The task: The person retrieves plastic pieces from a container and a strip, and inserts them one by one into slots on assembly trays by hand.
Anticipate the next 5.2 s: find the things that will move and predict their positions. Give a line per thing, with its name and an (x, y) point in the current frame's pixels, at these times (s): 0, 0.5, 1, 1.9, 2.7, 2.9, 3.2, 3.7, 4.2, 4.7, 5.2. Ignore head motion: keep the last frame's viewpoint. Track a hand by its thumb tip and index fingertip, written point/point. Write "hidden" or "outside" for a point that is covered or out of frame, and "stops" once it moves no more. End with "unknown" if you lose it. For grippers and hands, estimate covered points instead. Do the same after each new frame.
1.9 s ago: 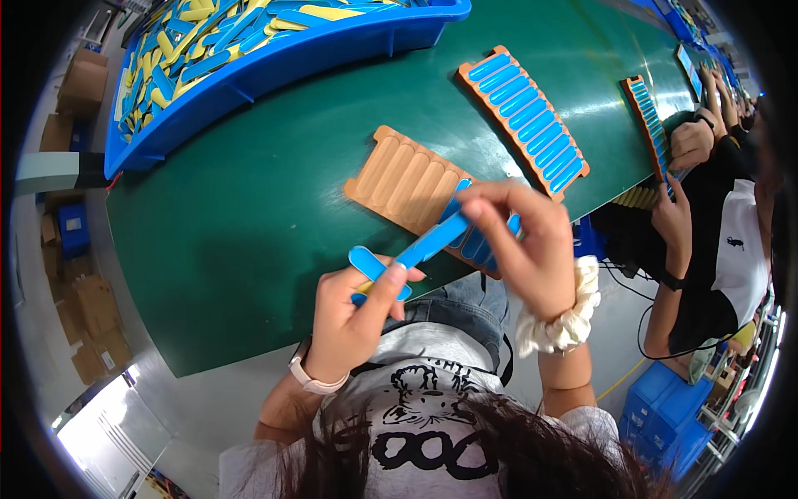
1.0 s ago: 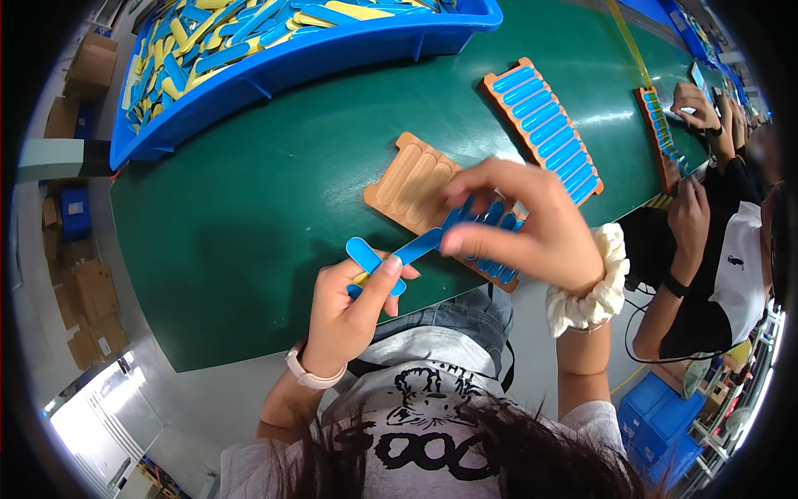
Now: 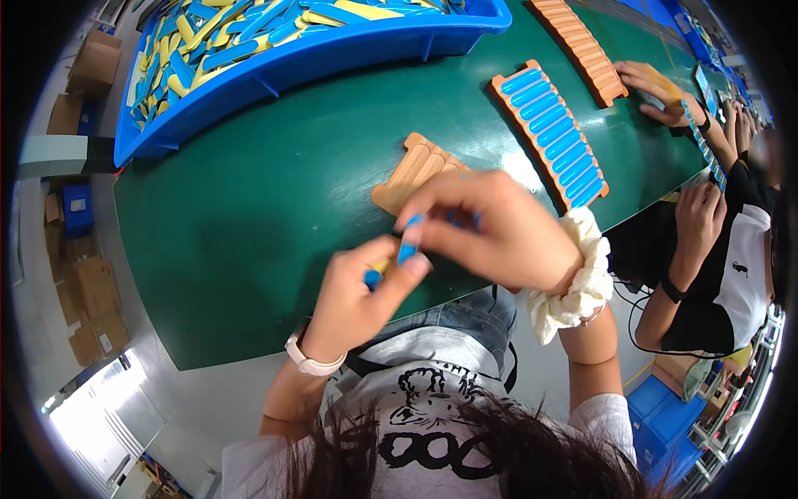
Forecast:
orange slotted tray: (443, 193) (443, 193) (443, 193) (443, 193) (443, 193) (443, 193) (443, 193) (443, 193) (443, 193) (443, 193) (468, 216)
small bunch of blue and yellow pieces: (382, 268) (374, 244) (374, 245) (367, 254) (365, 253) (357, 250) (342, 262) (342, 237) (376, 273) hidden hidden
blue and yellow plastic piece: (409, 240) (445, 174) (441, 190) (421, 156) (412, 175) stops
blue and yellow plastic piece: hidden (370, 248) (397, 231) (422, 245) (424, 244) (412, 240) (460, 168) (426, 182) stops
left hand: (415, 256)/(414, 256) (383, 244)/(388, 187) (387, 238)/(387, 242) (405, 251)/(393, 255) (411, 249)/(394, 258) (392, 246)/(375, 264) (344, 218)/(364, 242) (320, 207)/(382, 223) (365, 230)/(403, 272) (374, 241)/(383, 264) (433, 231)/(419, 221)
right hand: (421, 233)/(421, 222) (470, 170)/(466, 160) (460, 173)/(469, 151) (434, 149)/(440, 125) (417, 164)/(400, 155) (436, 237)/(413, 225) (480, 203)/(481, 194) (418, 244)/(428, 207) (471, 230)/(468, 209) (441, 254)/(457, 207) (479, 200)/(487, 183)

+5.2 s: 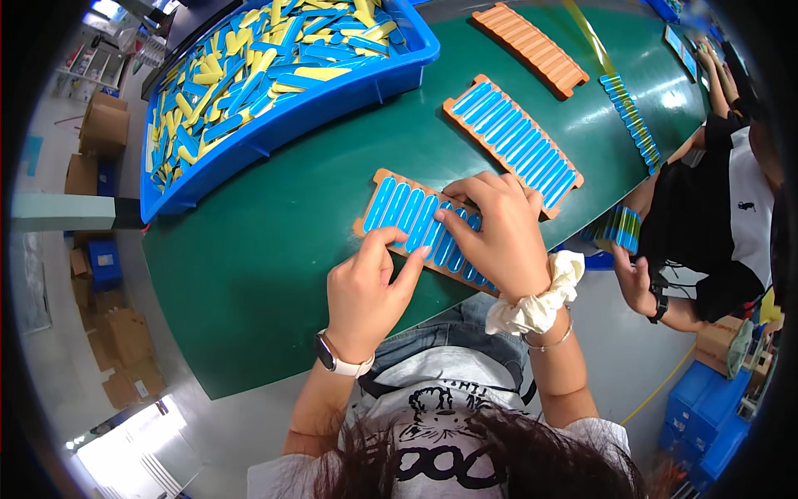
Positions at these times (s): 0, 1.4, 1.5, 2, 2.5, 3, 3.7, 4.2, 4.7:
orange slotted tray: (436, 232) (507, 161) (515, 156) stops
orange slotted tray: (531, 49) (531, 49) (531, 49) (524, 37) (551, 23) (466, 230) (433, 258) (427, 254) (423, 252)
small bunch of blue and yellow pieces: hidden (455, 223) (434, 209) (346, 218) (270, 180) hidden hidden hidden hidden
left hand: (414, 252)/(397, 244) (484, 223)/(458, 169) (454, 218)/(448, 172) (358, 206)/(358, 171) (299, 151)/(277, 135) (323, 100)/(342, 48) (338, 82)/(324, 39) (345, 90)/(316, 36) (331, 49)/(317, 32)
right hand: (449, 216)/(454, 200) (518, 229)/(576, 187) (527, 217)/(578, 176) (518, 60)/(543, 35) (544, 35)/(560, 23) (473, 281)/(453, 197) (422, 294)/(403, 240) (420, 294)/(399, 242) (414, 290)/(390, 233)

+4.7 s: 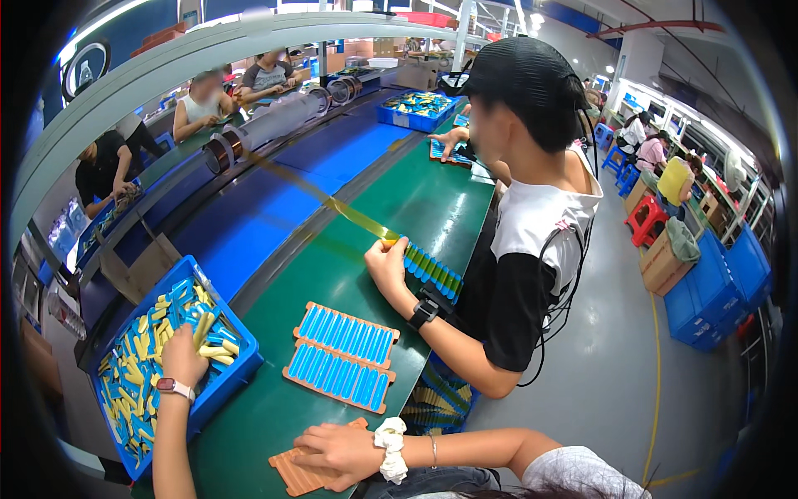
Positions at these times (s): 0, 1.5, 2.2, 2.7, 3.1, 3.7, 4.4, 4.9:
orange slotted tray: (322, 458) (297, 442) (295, 448) stops
large bunch of blue and yellow pieces: (193, 331) (132, 319) (219, 438) (274, 462) (272, 462) (298, 463) (313, 473) (297, 468)
blue and yellow plastic piece: hidden hidden (252, 434) (329, 418) (336, 416) (338, 422) (334, 434) (334, 434)
left hand: (204, 341)/(191, 327) (143, 300)/(142, 307) (189, 408)/(197, 417) (245, 438)/(257, 441) (263, 446)/(271, 446) (317, 464)/(313, 458) (337, 477)/(329, 470) (311, 462)/(312, 450)
right hand: (334, 482)/(295, 456) (308, 468)/(275, 441) (274, 449)/(261, 422) (325, 408)/(317, 393) (334, 416)/(320, 400) (348, 421)/(330, 407) (309, 432)/(310, 428) (316, 438)/(307, 433)

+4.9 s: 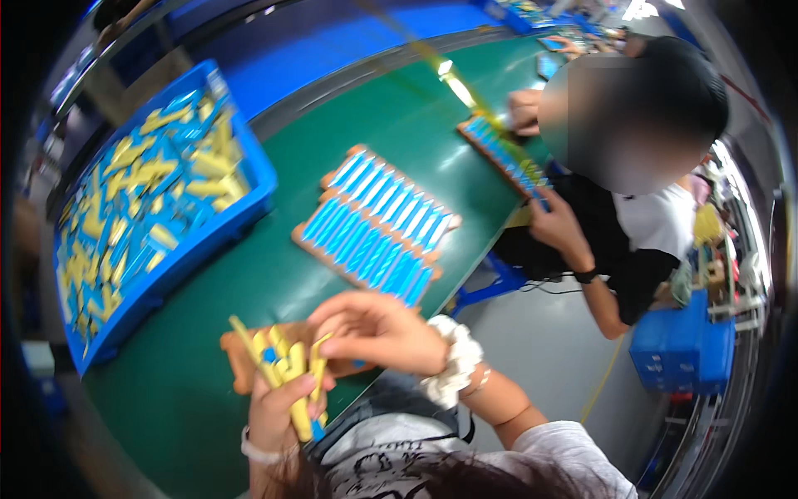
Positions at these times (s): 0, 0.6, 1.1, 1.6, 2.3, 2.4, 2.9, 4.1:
large bunch of blue and yellow pieces: (289, 378) (299, 376) (248, 381) (265, 378) (264, 379) (274, 382) (296, 401) (256, 379)
blue and yellow plastic piece: (318, 364) (338, 360) (360, 328) (344, 339) stops
blue and yellow plastic piece: hidden hidden (304, 349) (321, 369) (336, 343) (335, 344) hidden (330, 342)
left hand: (312, 374)/(314, 354) (344, 379)/(327, 358) (292, 377)/(272, 356) (309, 389)/(297, 367) (304, 388)/(293, 362) (309, 393)/(297, 364) (334, 421)/(334, 386) (276, 376)/(274, 350)
right hand: (331, 346)/(318, 333) (347, 357)/(335, 340) (371, 310)/(365, 295) (361, 340)/(338, 312) (348, 391)/(345, 355) (347, 399)/(346, 358) (322, 376)/(314, 363) (339, 401)/(332, 367)

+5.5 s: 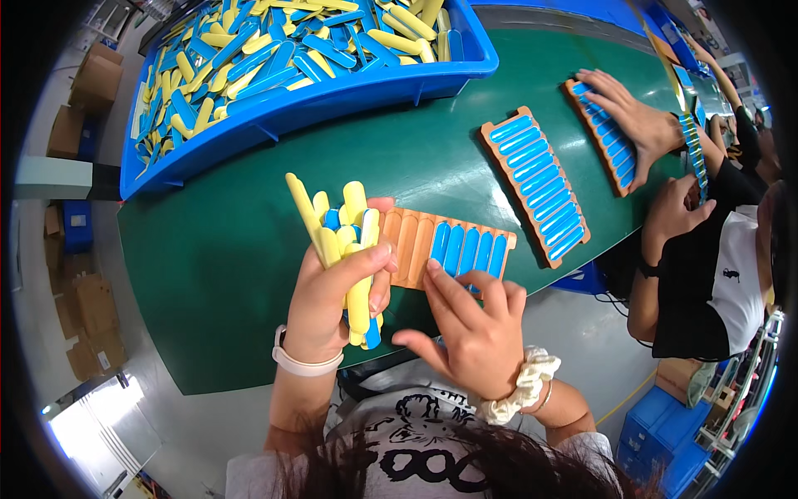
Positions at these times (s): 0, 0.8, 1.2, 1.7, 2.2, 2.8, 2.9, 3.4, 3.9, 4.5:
large bunch of blue and yellow pieces: (349, 259) (339, 266) (345, 267) (346, 267) (347, 267) (372, 273) (395, 295) (375, 283) (355, 320) (303, 271)
blue and yellow plastic piece: hidden hidden hidden hidden hidden hidden (383, 246) (474, 230) (445, 238) (414, 247)
left hand: (379, 249)/(382, 203) (346, 230)/(365, 200) (361, 235)/(378, 205) (367, 238)/(382, 209) (367, 241)/(380, 209) (406, 284)/(410, 240) (439, 329)/(440, 278) (414, 289)/(415, 254) (373, 326)/(387, 287) (351, 274)/(328, 235)
right hand: (409, 331)/(440, 283) (433, 284)/(431, 269) (430, 315)/(435, 272) (418, 319)/(429, 277) (422, 300)/(433, 256) (454, 282)/(463, 247) (461, 260)/(467, 220) (503, 200)/(485, 190) (406, 289)/(390, 276) (423, 242)/(417, 233)

